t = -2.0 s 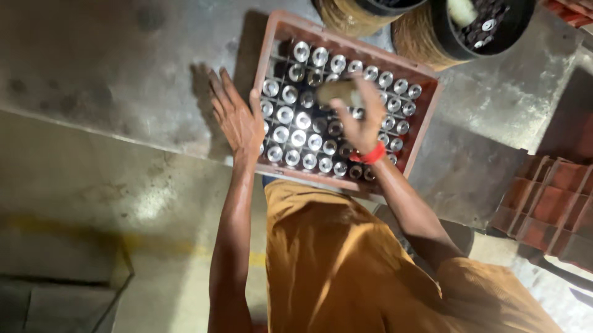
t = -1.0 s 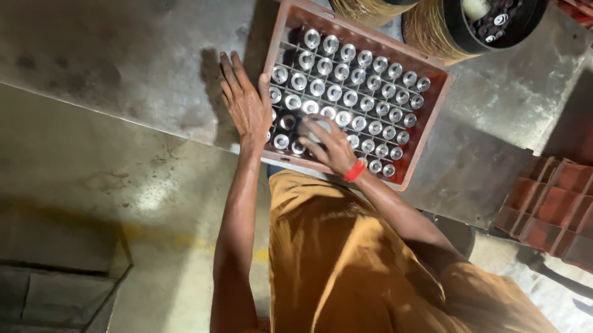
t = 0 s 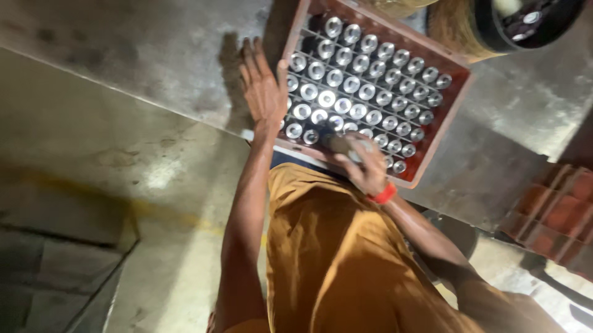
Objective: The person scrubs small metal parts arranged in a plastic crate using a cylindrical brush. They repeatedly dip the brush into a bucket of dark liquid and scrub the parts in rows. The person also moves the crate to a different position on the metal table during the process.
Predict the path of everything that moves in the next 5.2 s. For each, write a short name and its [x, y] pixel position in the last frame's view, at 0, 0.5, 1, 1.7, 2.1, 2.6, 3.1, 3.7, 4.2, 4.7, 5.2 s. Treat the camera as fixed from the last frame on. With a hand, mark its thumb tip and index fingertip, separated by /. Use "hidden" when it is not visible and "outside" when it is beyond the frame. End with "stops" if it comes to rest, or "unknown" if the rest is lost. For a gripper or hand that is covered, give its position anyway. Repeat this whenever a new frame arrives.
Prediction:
cream plastic cylinder tool: [350, 145] [326, 125] [300, 108] [313, 84] [333, 83] [326, 59] [338, 52] [348, 32] [373, 55] [337, 62] [317, 70]
left hand: [280, 59]/[254, 38] [275, 61]/[257, 46] [269, 86]/[260, 78] [275, 87]/[264, 78] [270, 84]/[262, 77] stops
right hand: [337, 158]/[346, 140] [312, 137]/[332, 118] [293, 120]/[305, 98] [301, 94]/[314, 75] [325, 92]/[350, 74] [318, 70]/[335, 45] [329, 58]/[347, 30] [336, 34]/[355, 7] [368, 56]/[398, 37] [328, 69]/[350, 50] [302, 76]/[318, 49]

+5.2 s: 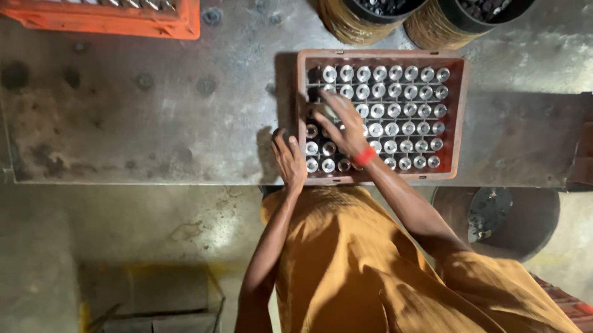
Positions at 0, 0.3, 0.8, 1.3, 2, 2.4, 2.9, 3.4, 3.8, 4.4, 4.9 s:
cream plastic cylinder tool: [329, 111] [357, 164] [416, 154] [413, 133] [485, 28] [464, 8] [472, 7] stops
shiny metal cylinder: [347, 73] [347, 73] [347, 73] [347, 73] [347, 73] [347, 73] [345, 74] [343, 74] [359, 79] [341, 74] [341, 74]
left hand: [291, 135]/[284, 128] [289, 138]/[281, 131] [281, 147]/[266, 141] [270, 154]/[259, 149] [277, 157]/[268, 151] [298, 158]/[282, 145] [324, 89]/[314, 68] [324, 77]/[310, 62] [318, 69]/[305, 63] [324, 91]/[325, 76] [354, 81]/[344, 65]
right hand: [318, 119]/[323, 94] [350, 177]/[351, 155] [403, 165]/[415, 147] [397, 143]/[405, 122] [460, 37]/[493, 15] [462, 14]/outside [337, 84]/[339, 67] [331, 75]/[334, 66] [366, 68]/[368, 60] [347, 98]/[347, 83] [368, 74]/[374, 62]

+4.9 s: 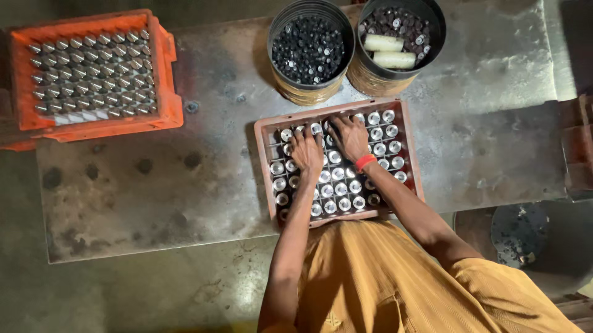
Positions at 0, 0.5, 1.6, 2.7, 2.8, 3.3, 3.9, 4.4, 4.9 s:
shiny metal cylinder: [331, 126] [348, 124] hidden [330, 126] stops
shiny metal cylinder: [373, 118] [373, 118] [373, 118] [373, 118] [373, 118] [370, 117] [359, 119] [373, 118] [373, 118]
shiny metal cylinder: [388, 116] [388, 116] [388, 116] [388, 116] [388, 116] [387, 116] [408, 127] [390, 115] [390, 115]
left hand: [320, 133]/[309, 121] [310, 125]/[300, 125] [347, 118]/[334, 113] [359, 136]/[346, 123] [371, 124]/[358, 114] [373, 118]/[361, 113] [354, 101]/[350, 102] [352, 148]/[352, 141] [280, 160]/[265, 145]
right hand: [328, 126]/[331, 115] [355, 109]/[355, 103] [345, 121]/[349, 113] [376, 127]/[388, 113] [374, 120]/[389, 101] [369, 117]/[383, 98] [392, 125]/[393, 118] [376, 150]/[381, 135] [292, 156]/[290, 143]

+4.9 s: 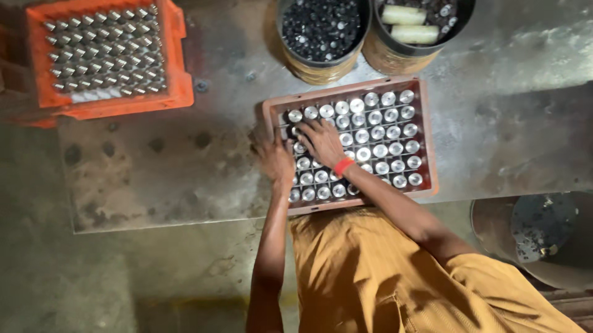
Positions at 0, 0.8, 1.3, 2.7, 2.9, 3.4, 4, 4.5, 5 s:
shiny metal cylinder: [321, 126] [338, 122] [313, 127] stops
shiny metal cylinder: [374, 117] [374, 117] [374, 117] hidden [372, 117] [387, 137] hidden hidden hidden
left hand: [290, 141]/[275, 125] [277, 127]/[283, 124] [305, 142]/[304, 133] [355, 129]/[347, 121] [361, 118]/[349, 113] [353, 126]/[342, 128] [385, 122]/[371, 114] [387, 122]/[379, 111] [379, 132]/[382, 116]
right hand: [301, 137]/[300, 124] [346, 110]/[343, 107] [333, 138]/[330, 127] [370, 122]/[375, 111] [364, 118]/[372, 103] [384, 123]/[388, 117] [396, 116]/[404, 96] [407, 120]/[425, 92] [392, 138]/[403, 117]

